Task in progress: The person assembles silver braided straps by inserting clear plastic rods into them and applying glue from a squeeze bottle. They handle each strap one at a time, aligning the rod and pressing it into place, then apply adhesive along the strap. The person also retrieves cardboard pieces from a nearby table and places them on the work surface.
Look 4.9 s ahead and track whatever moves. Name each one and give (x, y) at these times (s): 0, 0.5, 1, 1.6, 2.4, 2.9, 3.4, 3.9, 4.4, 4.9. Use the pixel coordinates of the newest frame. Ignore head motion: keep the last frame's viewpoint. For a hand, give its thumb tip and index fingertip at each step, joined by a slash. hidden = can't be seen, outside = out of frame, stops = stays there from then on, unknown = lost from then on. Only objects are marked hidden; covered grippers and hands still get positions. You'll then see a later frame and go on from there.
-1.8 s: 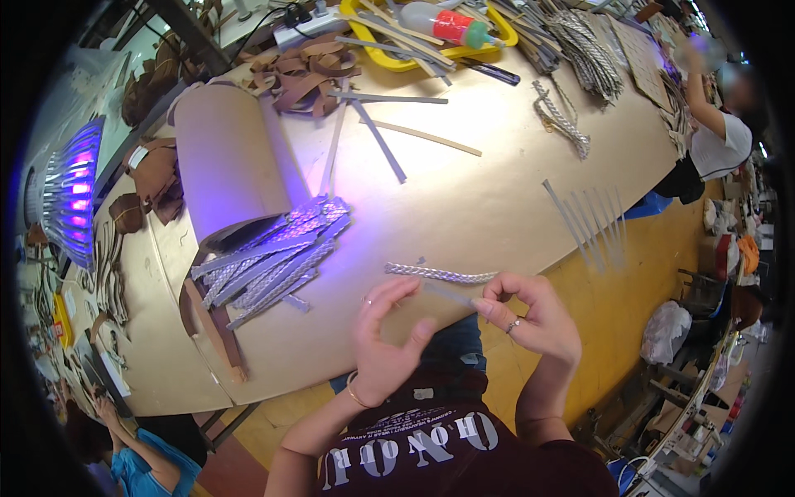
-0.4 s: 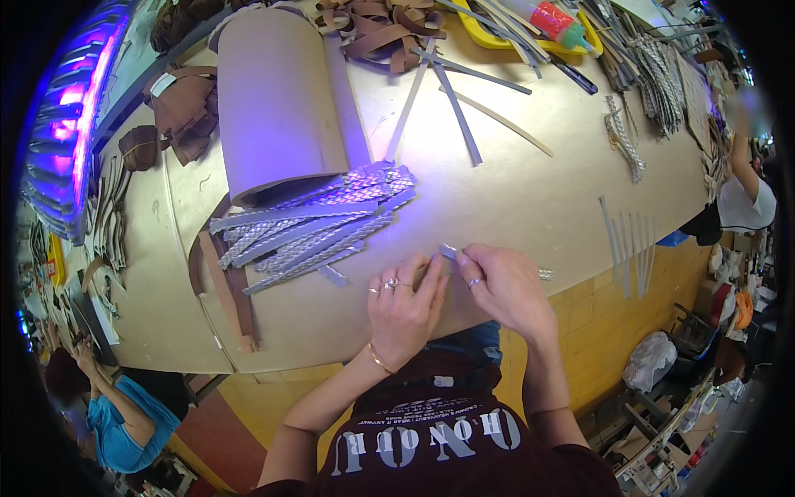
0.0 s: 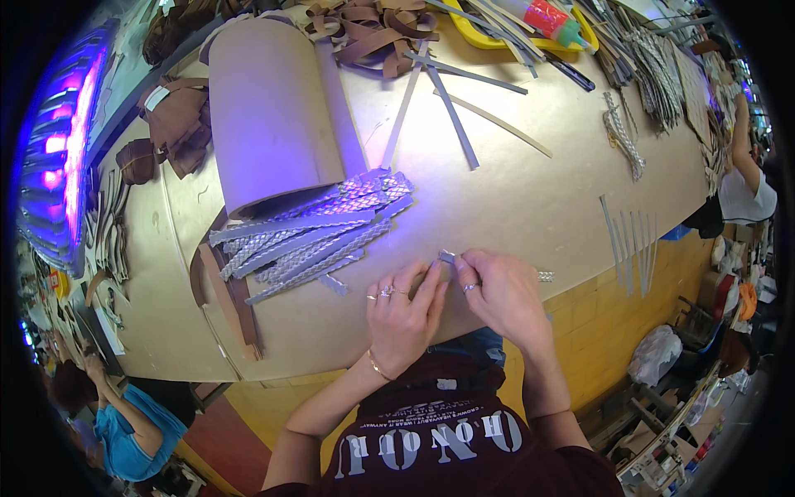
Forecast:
silver braided strap: (494, 266) (495, 267) (486, 268) (492, 266) (499, 271) (498, 272) (440, 272) stops
thin gray plastic strip: (484, 268) (485, 269) (486, 273) (489, 273) (498, 276) (497, 277) (439, 276) stops
left hand: (436, 286)/(437, 260) (432, 285)/(438, 256) (426, 287)/(433, 255) (427, 287)/(434, 257) (473, 311)/(461, 259) (470, 309)/(478, 267) (438, 326)/(421, 273) (448, 323)/(427, 271) (454, 319)/(450, 273) (453, 318)/(450, 273)
right hand: (462, 261)/(471, 273) (460, 262)/(468, 273) (483, 270)/(490, 279) (478, 269)/(488, 277) (499, 276)/(506, 281) (498, 275)/(507, 280) (446, 283)/(458, 284) (475, 278)/(482, 277) (472, 275)/(483, 278) (492, 274)/(501, 277)

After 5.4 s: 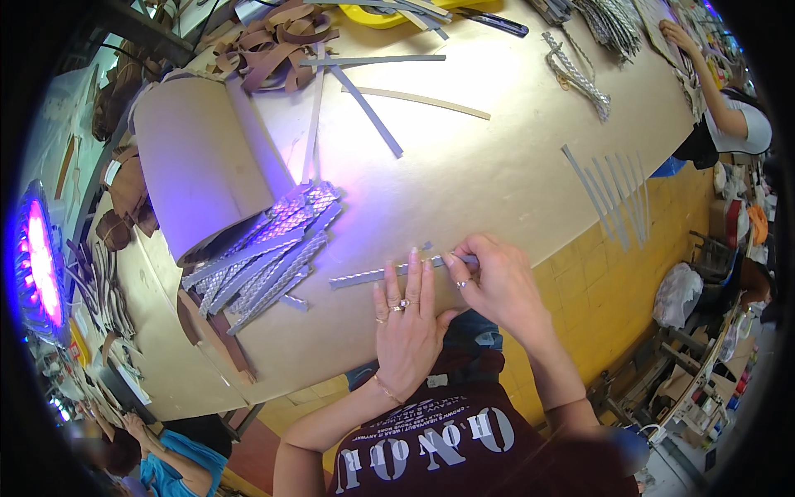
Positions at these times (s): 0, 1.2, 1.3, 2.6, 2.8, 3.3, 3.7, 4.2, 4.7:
silver braided strap: (404, 268) (408, 275) (408, 275) (419, 262) (422, 259) (413, 257) (319, 291) (257, 284) (257, 284)
thin gray plastic strip: (404, 271) (408, 277) (408, 277) (419, 263) (422, 260) (413, 257) (319, 291) (257, 284) (257, 284)
bunch of gray and tan strips: (364, 102) (364, 102) (364, 102) (364, 102) (364, 102) (364, 102) (364, 102) (387, 90) (400, 107)
left hand: (449, 310)/(423, 263) (450, 306)/(443, 265) (450, 305)/(445, 263) (455, 295)/(447, 255) (430, 308)/(403, 264) (401, 319)/(387, 289) (362, 329)/(363, 318) (357, 324)/(357, 312) (357, 321)/(359, 309)
right hand: (451, 258)/(463, 259) (465, 258)/(477, 260) (465, 258)/(477, 260) (469, 275)/(473, 244) (474, 268)/(477, 238) (436, 263)/(444, 240) (343, 293)/(348, 279) (324, 115)/(376, 50) (412, 124)/(422, 112)

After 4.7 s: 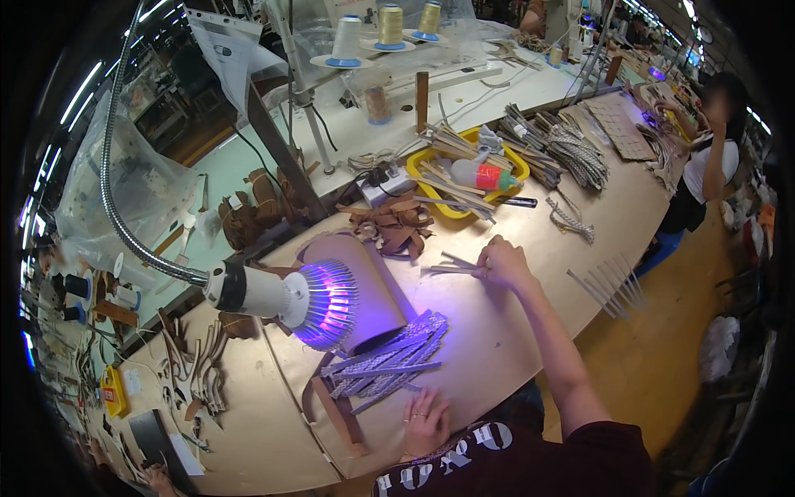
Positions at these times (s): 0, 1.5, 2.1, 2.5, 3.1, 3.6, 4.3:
bunch of gray and tan strips: (467, 266) (458, 153) (447, 194) stops
cardboard roll: (358, 296) (358, 296) (358, 296) (358, 296) (358, 296) (351, 297) (377, 328)
pile of silver braided straps: (390, 360) (390, 360) (390, 360) (390, 360) (390, 360) (390, 360) (410, 389)
left hand: (444, 412)/(447, 401) (455, 412)/(455, 399) (468, 399)/(466, 388) (406, 403)/(397, 395) unknown
right hand: (476, 277)/(480, 268) (480, 173)/(484, 171) (484, 293)/(485, 276) (489, 291)/(488, 282) (419, 313)/(418, 294) (391, 328)/(363, 313) (416, 374)/(394, 350)

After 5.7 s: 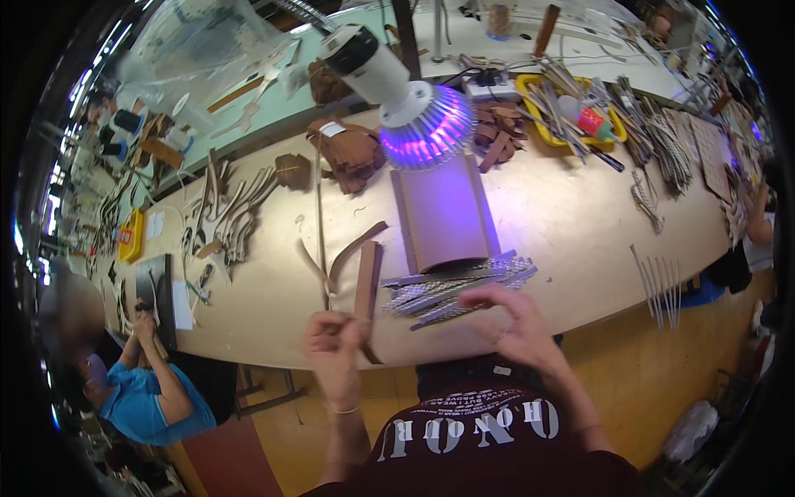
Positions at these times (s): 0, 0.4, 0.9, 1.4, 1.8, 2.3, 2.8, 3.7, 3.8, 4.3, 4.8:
pile of silver braided straps: (457, 288) (457, 288) (457, 288) (457, 288) (457, 288) (457, 288) (457, 288) (465, 305) (462, 298) (461, 301) (465, 295)
brown leather strip: (338, 308) (486, 280) (500, 273) (448, 235) stops
glue bottle with red label: (586, 118) (586, 118) (586, 118) (586, 118) (586, 118) (586, 118) (586, 118) (586, 118) (586, 118) (578, 117) (609, 138)
left hand: (359, 322)/(350, 320) (477, 327)/(458, 317) (473, 287)/(462, 258) (419, 238)/(408, 232) (421, 240)/(414, 240) (381, 262)/(362, 251) (387, 268)/(367, 252) (457, 329)/(424, 296) (448, 327)/(415, 293) (443, 340)/(440, 317) (507, 328)/(506, 320)
right hand: (472, 316)/(468, 300) (483, 273)/(465, 271) (499, 279)/(501, 292) (476, 231)/(485, 238) (473, 229)/(481, 233) (485, 268)/(475, 243) (485, 277)/(458, 264) (469, 329)/(466, 281) (470, 327)/(469, 280) (577, 133)/(584, 107) (609, 126)/(605, 133)

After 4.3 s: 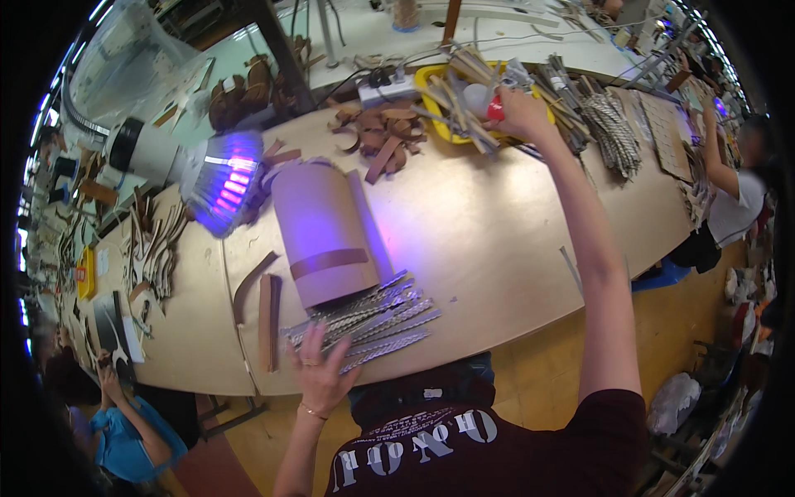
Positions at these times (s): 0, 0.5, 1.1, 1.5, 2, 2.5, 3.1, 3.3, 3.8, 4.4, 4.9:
glue bottle with red label: (494, 106) (525, 128) (587, 278) (584, 266) (580, 250) (576, 252) (602, 260) (540, 284) (510, 296) (573, 271) (600, 271)
silver braided strap: hidden (434, 336) (468, 301) (467, 303) (483, 292) (482, 292) (483, 293) (479, 298) (466, 300) (486, 296) (492, 294)
left hand: (355, 361)/(344, 341) (409, 353)/(406, 345) (461, 343)/(459, 314) (517, 347)/(505, 299) (532, 342)/(520, 294) (488, 350)/(469, 306) (463, 347)/(443, 305) (470, 345)/(452, 303) (470, 342)/(453, 303) (472, 345)/(448, 303) (469, 345)/(446, 304)
right hand: (494, 124)/(503, 93) (525, 114)/(525, 122) (575, 282)/(594, 260) (572, 263)/(590, 249) (566, 241)/(577, 243) (564, 243)/(574, 243) (604, 254)/(607, 253) (516, 292)/(534, 274) (477, 301)/(487, 287) (555, 262)/(571, 262) (595, 259)/(603, 262)

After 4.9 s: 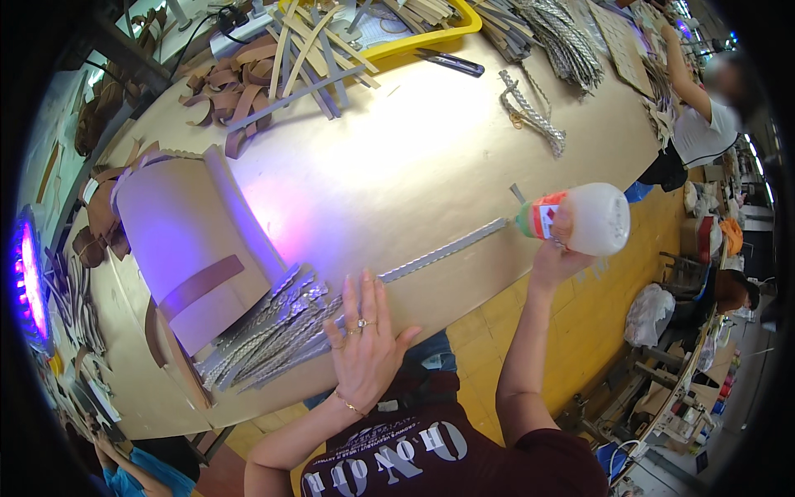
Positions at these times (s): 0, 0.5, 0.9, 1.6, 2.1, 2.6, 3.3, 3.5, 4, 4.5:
glue bottle with red label: (573, 219) (572, 211) (531, 233) (446, 280) (498, 244) (587, 252) (527, 227) (531, 233) (598, 253) (608, 265)
silver braided strap: (429, 258) (428, 258) (419, 262) (416, 268) (422, 261) (431, 253) (380, 167) (392, 165) stops
left hand: (412, 324)/(370, 283) (412, 324)/(372, 283) (413, 324)/(376, 282) (383, 305)/(378, 278) (392, 294)/(391, 262) (409, 273)/(419, 238) (392, 199)/(387, 162) (431, 101)/(419, 66) outside unknown
right hand: (562, 202)/(572, 202) (584, 195)/(577, 190) (511, 221)/(525, 217) (390, 286)/(400, 266) (529, 235)/(502, 214) (614, 247)/(582, 226) (562, 212)/(516, 198) (568, 222)/(520, 201) (625, 262)/(597, 224) (633, 272)/(609, 232)

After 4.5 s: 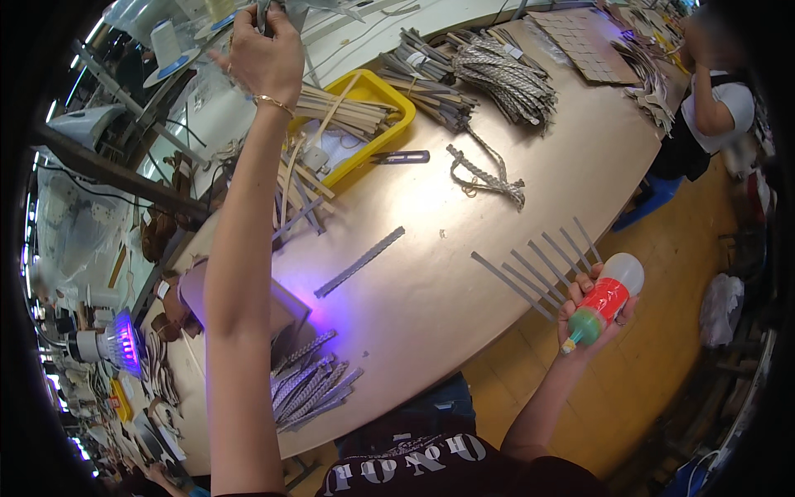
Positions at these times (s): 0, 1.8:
left hand: (280, 9)/(271, 13) (408, 159)/(346, 106)
right hand: (637, 298)/(597, 265) (235, 298)/(243, 294)

